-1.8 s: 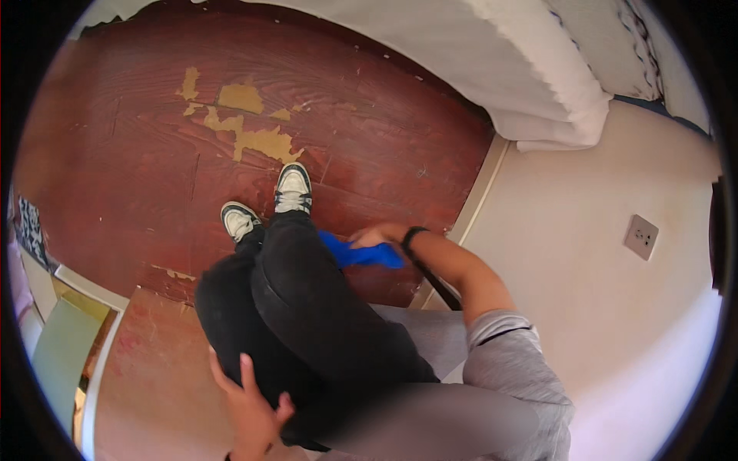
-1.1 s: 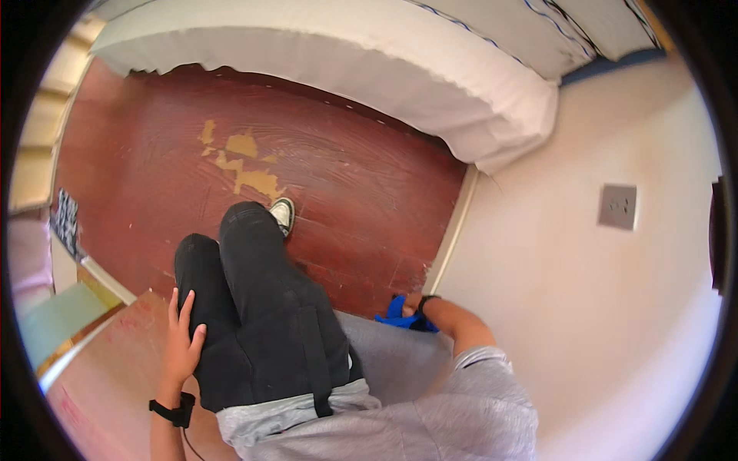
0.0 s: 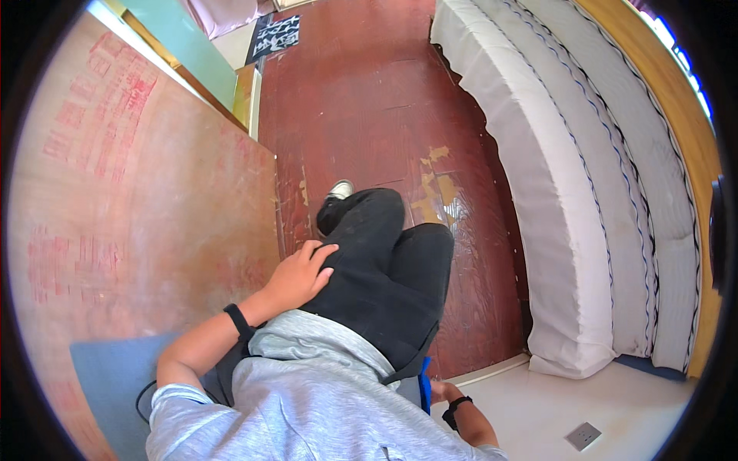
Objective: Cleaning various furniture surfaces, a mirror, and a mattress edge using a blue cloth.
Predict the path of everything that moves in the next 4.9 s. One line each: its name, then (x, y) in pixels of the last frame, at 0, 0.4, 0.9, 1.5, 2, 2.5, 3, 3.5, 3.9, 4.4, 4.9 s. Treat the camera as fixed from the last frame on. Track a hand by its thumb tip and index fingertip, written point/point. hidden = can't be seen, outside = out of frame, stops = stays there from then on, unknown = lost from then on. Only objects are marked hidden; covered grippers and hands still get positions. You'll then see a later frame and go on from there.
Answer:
blue cleaning cloth: (426, 386) (437, 379) (456, 366) (408, 22) (647, 164) (569, 430) (567, 417) (671, 399) hidden hidden hidden
left hand: (330, 273)/(333, 248) (325, 259)/(330, 242) (308, 226)/(316, 217) (381, 29)/(398, 55) (629, 128)/(640, 139) (667, 277)/(667, 288) (681, 270)/(678, 278) (685, 366)/(681, 363) unknown
right hand: (412, 386)/(411, 383) (417, 368)/(419, 365) (448, 337)/(453, 341) (388, 22)/(382, 53) (621, 140)/(615, 134) (570, 428)/(563, 438) (574, 413)/(568, 416) (669, 398)/(670, 405) unknown

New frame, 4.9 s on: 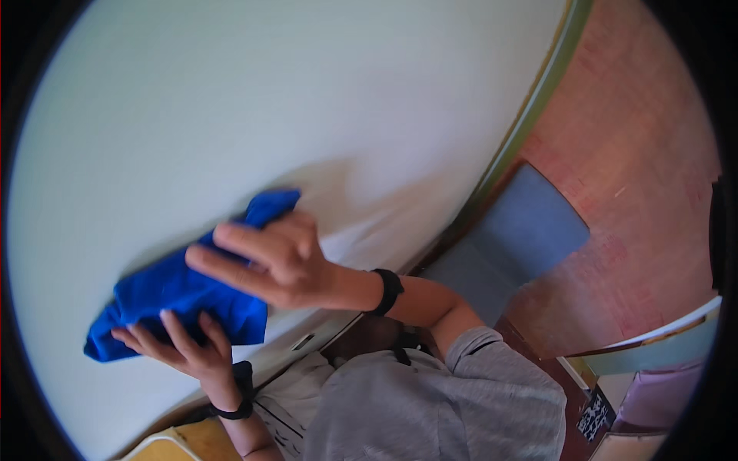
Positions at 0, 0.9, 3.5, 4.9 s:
blue cleaning cloth: (184, 293) (494, 102) (274, 337) (489, 165)
left hand: (198, 317)/(164, 311) (290, 262)/(300, 238) (292, 394)/(281, 385) (390, 287)/(389, 264)
right hand: (235, 267)/(206, 258) (487, 104)/(498, 101) (270, 344)/(261, 336) (483, 168)/(484, 165)

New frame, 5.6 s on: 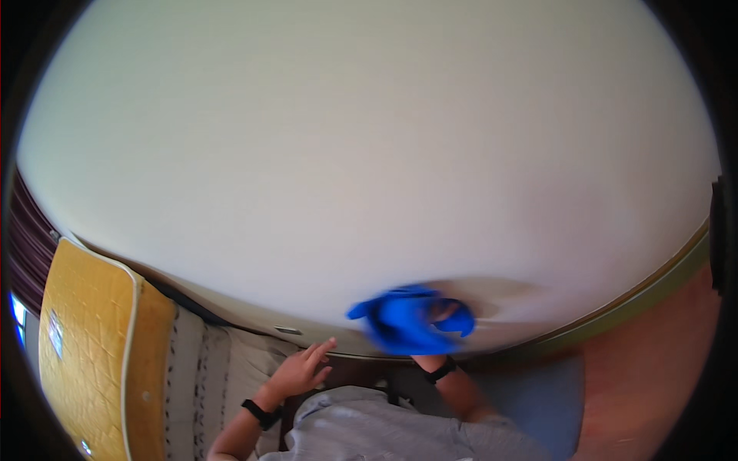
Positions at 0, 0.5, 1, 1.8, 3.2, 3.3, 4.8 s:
blue cleaning cloth: (408, 319) (249, 318) (395, 337) (573, 337) (286, 337) (274, 336) (560, 348)
left hand: (328, 370)/(328, 344) (227, 323)/(230, 318) (251, 305)/(270, 314) (275, 250)/(285, 247) (149, 401)/(188, 382) (146, 410)/(184, 392) (381, 427)/(374, 417)
right hand: (394, 318)/(399, 304) (242, 328)/(239, 327) (407, 349)/(402, 337) (564, 327)/(568, 327) (303, 333)/(292, 327) (288, 328)/(277, 324) (556, 350)/(558, 346)

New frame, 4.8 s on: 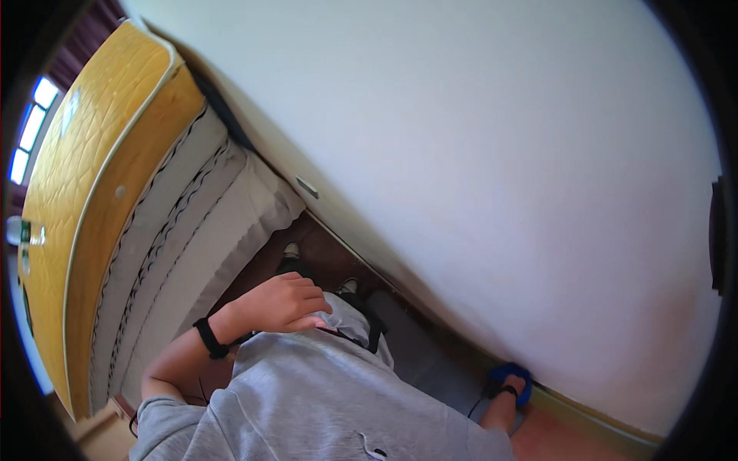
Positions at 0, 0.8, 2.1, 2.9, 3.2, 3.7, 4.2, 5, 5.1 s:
blue cleaning cloth: (510, 376) (374, 263) (418, 297) (448, 316) (341, 224) (246, 124) (220, 404) (182, 457) (151, 445)
left hand: (324, 327)/(325, 311) (248, 318)/(252, 306) (245, 285)/(248, 279) (268, 357)/(269, 349) (229, 390)/(232, 383) (245, 407)/(248, 400) (233, 396)/(199, 400) (195, 454)/outside (174, 454)/(167, 459)
right hand: (506, 374)/(510, 372) (393, 262)/(385, 264) (424, 307)/(432, 304) (446, 318)/(454, 320) (352, 218)/(349, 219) (261, 121)/(256, 119) (229, 397)/(220, 402) (177, 457)/(178, 459) (155, 452)/(153, 454)

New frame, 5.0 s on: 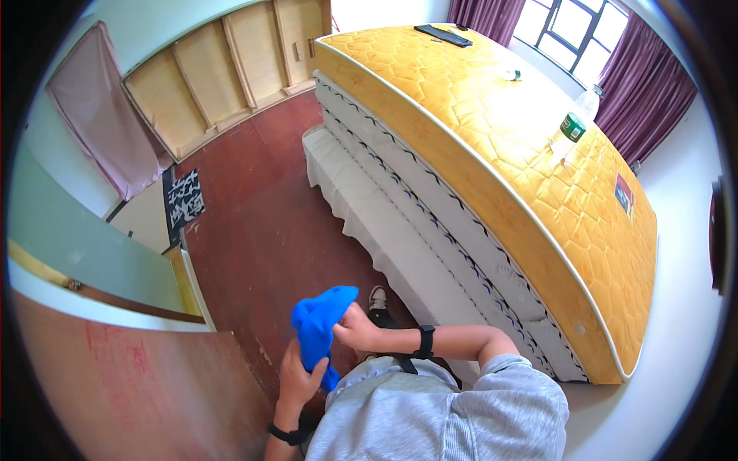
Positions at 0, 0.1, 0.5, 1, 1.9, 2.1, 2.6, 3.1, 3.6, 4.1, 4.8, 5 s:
blue cleaning cloth: (317, 325) (340, 276) (413, 126) (395, 93) (326, 48) (327, 44) (331, 48) (374, 37) (419, 29) (450, 29) (451, 34) (440, 27)
left hand: (327, 357)/(309, 337) (323, 312)/(312, 290) (364, 133)/(364, 122) (324, 118)/(331, 112) (259, 75)/(263, 74) (291, 58)/(299, 49) (319, 61)/(330, 51) (365, 42)/(373, 35) (406, 33)/(414, 29) (441, 33)/(449, 28) (449, 37)/(454, 36) (437, 30)/(438, 31)
right hand: (322, 322)/(314, 316) (332, 286)/(327, 275) (430, 119)/(435, 115) (377, 103)/(397, 90) (317, 52)/(325, 46) (315, 49)/(325, 43) (320, 46)/(333, 39) (359, 43)/(368, 36) (411, 33)/(419, 30) (444, 30)/(450, 29) (458, 32)/(460, 32) (447, 23)/(448, 24)

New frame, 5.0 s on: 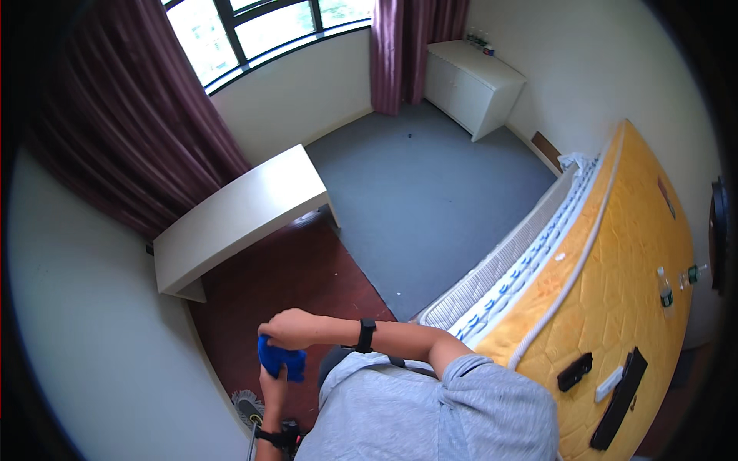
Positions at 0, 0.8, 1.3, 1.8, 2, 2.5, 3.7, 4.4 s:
blue cleaning cloth: (280, 357) (273, 131) (333, 65) (385, 47) (398, 52) (415, 46) (465, 48) (503, 40)
left hand: (285, 365)/(271, 351) (317, 202)/(305, 154) (342, 134)/(316, 101) (360, 99)/(363, 87) (380, 84)/(384, 74) (407, 63)/(406, 61) (447, 49)/(453, 49) (467, 58)/(470, 61)
right hand: (276, 343)/(268, 333) (290, 189)/(288, 144) (334, 110)/(327, 93) (389, 91)/(376, 73) (407, 88)/(400, 76) (432, 68)/(427, 62) (469, 76)/(469, 76) (465, 121)/(461, 123)

